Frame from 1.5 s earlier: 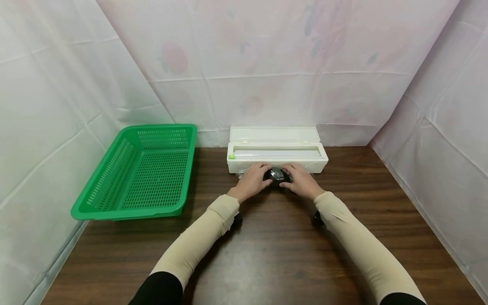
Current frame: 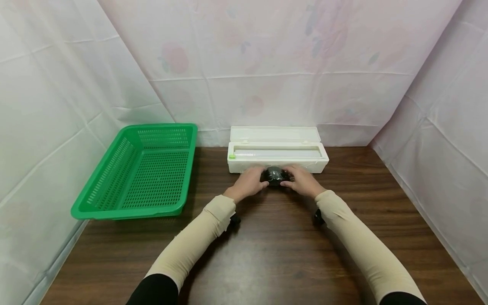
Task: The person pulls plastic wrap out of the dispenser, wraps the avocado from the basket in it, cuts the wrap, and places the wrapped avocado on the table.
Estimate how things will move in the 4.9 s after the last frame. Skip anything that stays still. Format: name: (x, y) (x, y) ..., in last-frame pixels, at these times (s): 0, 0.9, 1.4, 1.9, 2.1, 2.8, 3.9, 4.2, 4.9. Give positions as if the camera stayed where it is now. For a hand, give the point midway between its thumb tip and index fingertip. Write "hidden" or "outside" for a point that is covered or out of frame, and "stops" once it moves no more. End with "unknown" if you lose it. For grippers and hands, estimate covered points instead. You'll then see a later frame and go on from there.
left hand: (262, 176) (266, 173) (266, 173) (264, 173) (262, 171) (254, 166) (235, 152) (230, 152) (226, 156)
right hand: (275, 177) (272, 175) (272, 175) (273, 174) (274, 172) (274, 167) (271, 162) stops

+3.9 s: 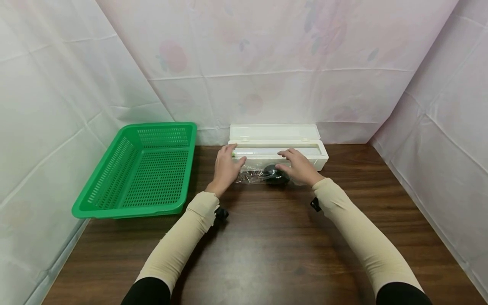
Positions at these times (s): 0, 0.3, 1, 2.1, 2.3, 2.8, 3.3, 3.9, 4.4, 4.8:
left hand: (235, 151) (229, 150) (225, 154) (229, 154) stops
right hand: (270, 160) (269, 160) (267, 160) (265, 160) (263, 160) (256, 155) (244, 152) (229, 154) stops

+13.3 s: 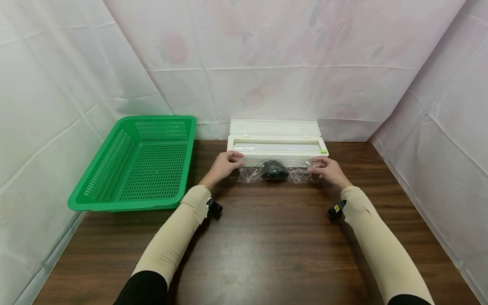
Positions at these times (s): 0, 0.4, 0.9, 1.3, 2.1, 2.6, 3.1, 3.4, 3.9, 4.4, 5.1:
left hand: (238, 160) (240, 164) (236, 163) (236, 165) (239, 156) (256, 161) (264, 163) (263, 165) (262, 166) (263, 168) (262, 170)
right hand: (304, 165) (300, 168) (306, 170) (303, 176) (299, 162) (278, 165) (271, 166) (271, 168) (271, 169) (271, 171) (268, 174)

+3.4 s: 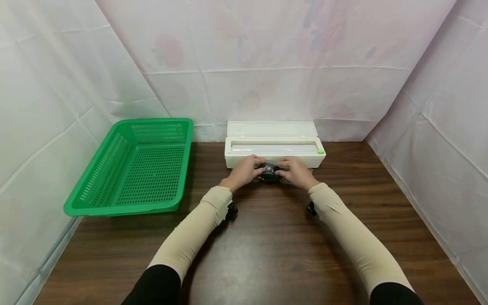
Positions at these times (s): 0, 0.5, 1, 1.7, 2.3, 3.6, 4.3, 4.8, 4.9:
dark green avocado: (269, 172) (268, 172) (270, 171) (269, 172) (268, 186) (268, 198) stops
sheet of clear plastic wrap: (270, 172) (269, 172) (270, 171) (269, 173) (268, 187) (270, 200) stops
left hand: (260, 166) (260, 167) (260, 169) (259, 171) (258, 186) (249, 195) (251, 192) stops
right hand: (268, 169) (268, 170) (268, 172) (266, 174) (267, 189) (274, 199) (274, 192) (261, 193) (261, 194)

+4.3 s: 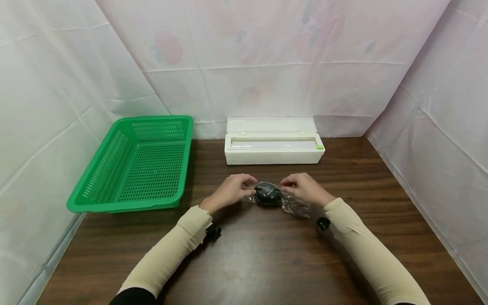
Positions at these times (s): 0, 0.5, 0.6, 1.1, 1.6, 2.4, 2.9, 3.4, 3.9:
dark green avocado: (268, 194) (268, 193) (268, 193) (268, 194) (268, 192) (267, 187) (270, 182) (272, 178) (271, 177)
left hand: (251, 189) (253, 188) (253, 187) (253, 186) (248, 182) (242, 175) (240, 171) (242, 174) (242, 176)
right hand: (274, 188) (261, 190) (261, 190) (262, 196) (262, 191) (261, 186) (264, 180) (266, 175) (265, 175)

